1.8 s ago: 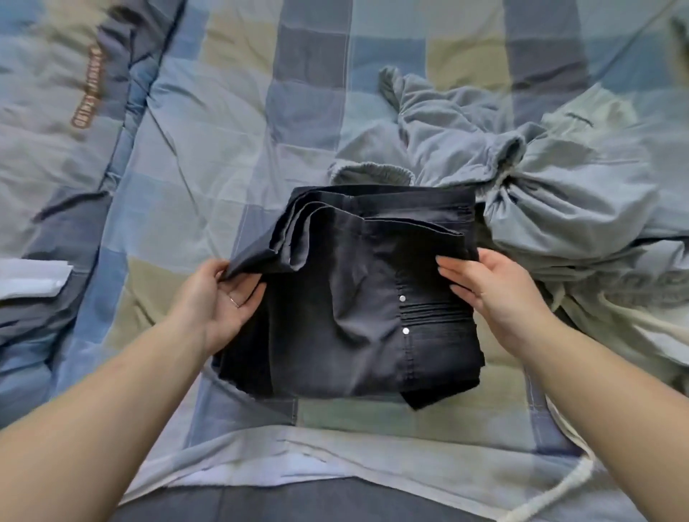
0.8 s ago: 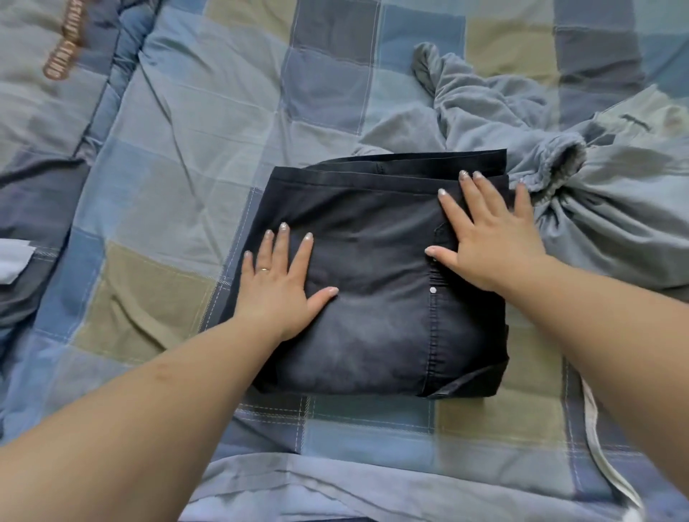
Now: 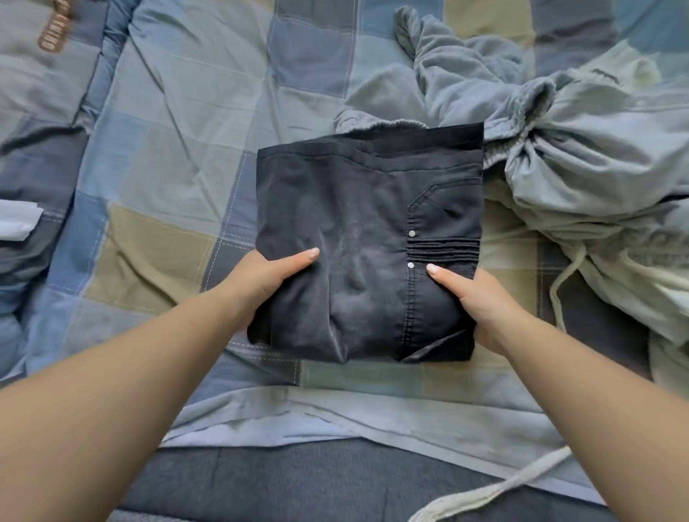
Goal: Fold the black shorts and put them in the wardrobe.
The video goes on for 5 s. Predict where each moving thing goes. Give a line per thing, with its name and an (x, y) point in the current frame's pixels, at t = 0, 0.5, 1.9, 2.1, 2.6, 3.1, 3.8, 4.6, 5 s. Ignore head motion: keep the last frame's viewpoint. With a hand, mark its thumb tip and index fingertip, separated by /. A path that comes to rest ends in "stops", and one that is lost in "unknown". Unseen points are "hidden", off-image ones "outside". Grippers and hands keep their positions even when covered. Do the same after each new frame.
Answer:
black denim shorts: (366, 250) (387, 400) hidden hidden hidden hidden hidden hidden hidden
left hand: (320, 252)/(310, 248) (260, 337)/(245, 271) unknown
right hand: (424, 268)/(425, 265) (512, 385)/(514, 370) unknown

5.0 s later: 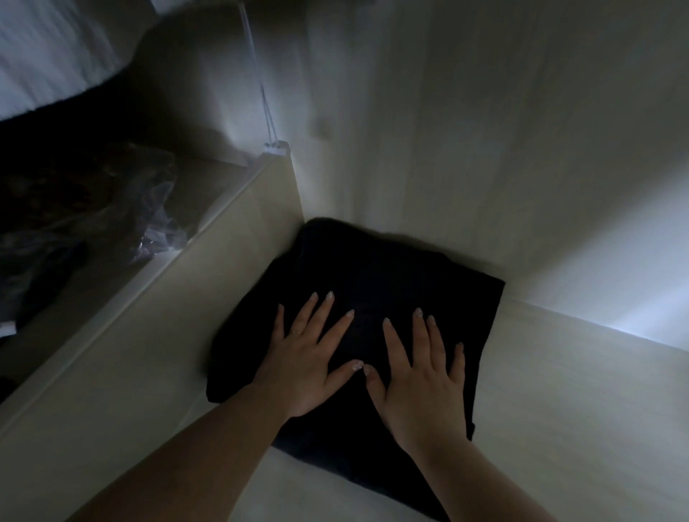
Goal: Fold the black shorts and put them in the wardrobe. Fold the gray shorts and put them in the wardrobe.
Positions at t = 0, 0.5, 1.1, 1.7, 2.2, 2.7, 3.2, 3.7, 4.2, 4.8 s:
black denim shorts: (366, 328) (389, 359) (389, 359) (389, 359) hidden hidden hidden hidden hidden hidden
left hand: (358, 361)/(349, 304) (341, 366)/(342, 324) unknown
right hand: (369, 362)/(390, 316) (421, 370)/(419, 350) unknown

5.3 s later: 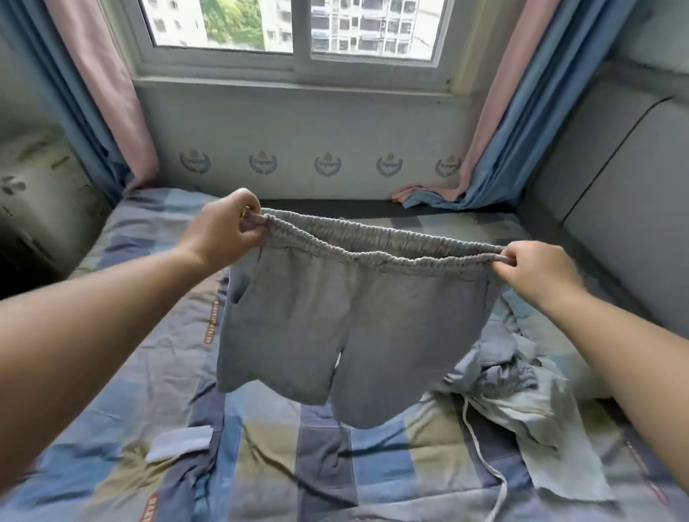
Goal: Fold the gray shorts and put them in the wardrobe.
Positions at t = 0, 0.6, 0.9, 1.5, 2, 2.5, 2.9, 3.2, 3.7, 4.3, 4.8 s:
gray drawstring sweat shorts: (353, 317) outside outside outside (318, 447) (319, 442) (317, 450) (317, 450) (315, 460) (350, 456) (371, 453)
left hand: (267, 230)/(258, 215) (110, 431)/(102, 424) outside (216, 432)/(196, 440) (262, 352)/(255, 348) (272, 367)/(266, 350) (241, 417)/(235, 405) (233, 461)/(233, 432) (248, 494)/(258, 464) (361, 504)/(372, 478) (428, 518)/(434, 486)
right hand: (496, 259)/(503, 270) (601, 498)/(577, 466) outside (465, 459)/(462, 446) (387, 370)/(394, 353) (368, 372)/(369, 355) (299, 408)/(293, 392) (241, 425)/(231, 411) (247, 417)/(251, 411) (359, 404)/(356, 384) (408, 420)/(408, 393)

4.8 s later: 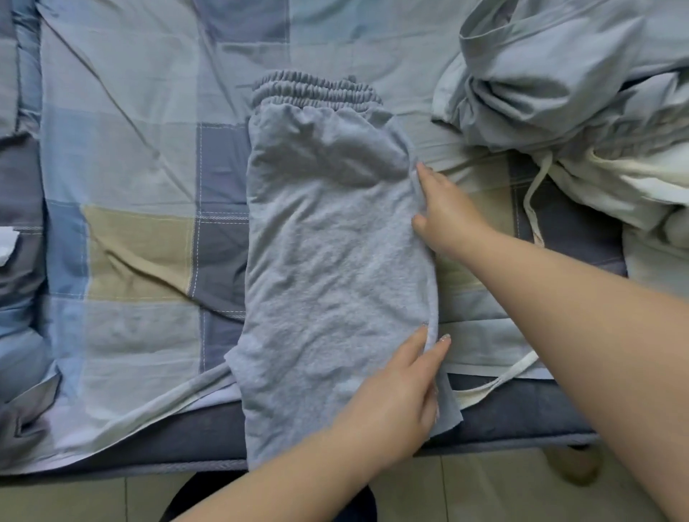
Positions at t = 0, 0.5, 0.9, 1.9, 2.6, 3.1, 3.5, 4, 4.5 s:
gray drawstring sweat shorts: (339, 264) (345, 254) (347, 271) (344, 238) (327, 193) (327, 193) (329, 191) (337, 208) (408, 384)
left hand: (425, 381)/(447, 330) (317, 337)/(327, 323) (281, 407)/(259, 419) (238, 234)/(249, 241) (278, 166)/(290, 157) (295, 195)/(277, 144) (259, 190)/(254, 191) (294, 188)/(279, 185) (290, 272)/(288, 207)
right hand: (412, 211)/(419, 159) (431, 367)/(436, 368) (425, 393)/(423, 410) (459, 243)/(448, 248) (353, 176)/(347, 162) (349, 200)/(362, 150) (394, 195)/(417, 184) (391, 200)/(408, 182) (612, 446)/(602, 345)

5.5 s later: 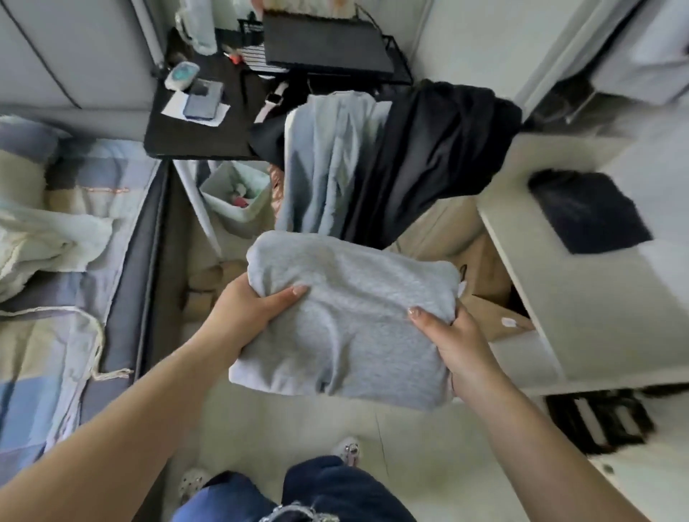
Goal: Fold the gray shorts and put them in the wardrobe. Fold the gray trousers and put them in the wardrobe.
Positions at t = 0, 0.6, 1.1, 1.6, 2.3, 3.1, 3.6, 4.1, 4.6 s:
gray drawstring sweat shorts: (347, 321) (607, 330) (612, 251) (640, 214) (615, 211) (603, 216) stops
left hand: (307, 287)/(291, 277) (593, 278)/(553, 260) (616, 211)/(591, 209) (648, 182)/(631, 184) (618, 187)/(609, 181) (606, 216)/(615, 203) (615, 209)/(611, 210) (629, 149)/(632, 148) (531, 9)/(531, 8)
right hand: (404, 308)/(416, 294) outside/(678, 339) (671, 272)/(671, 276) (685, 229)/(686, 240) (639, 230)/(648, 236) (609, 219)/(630, 216) (640, 218)/(644, 217) (652, 142)/(663, 129) (539, 12)/outside

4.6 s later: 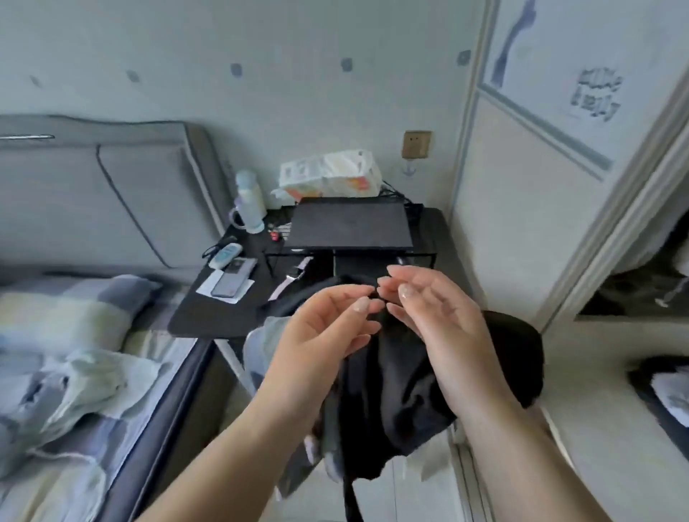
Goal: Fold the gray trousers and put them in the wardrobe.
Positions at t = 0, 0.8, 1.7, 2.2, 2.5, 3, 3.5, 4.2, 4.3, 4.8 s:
light gray short trousers: (24, 407) (24, 407) (24, 407) (24, 407) outside outside outside outside outside outside
left hand: (374, 302)/(380, 296) outside outside (8, 439)/outside (23, 444)/outside outside outside outside outside unknown
right hand: (399, 293)/(383, 280) outside outside (25, 407)/(2, 417) (29, 423)/(14, 425) outside outside outside outside outside

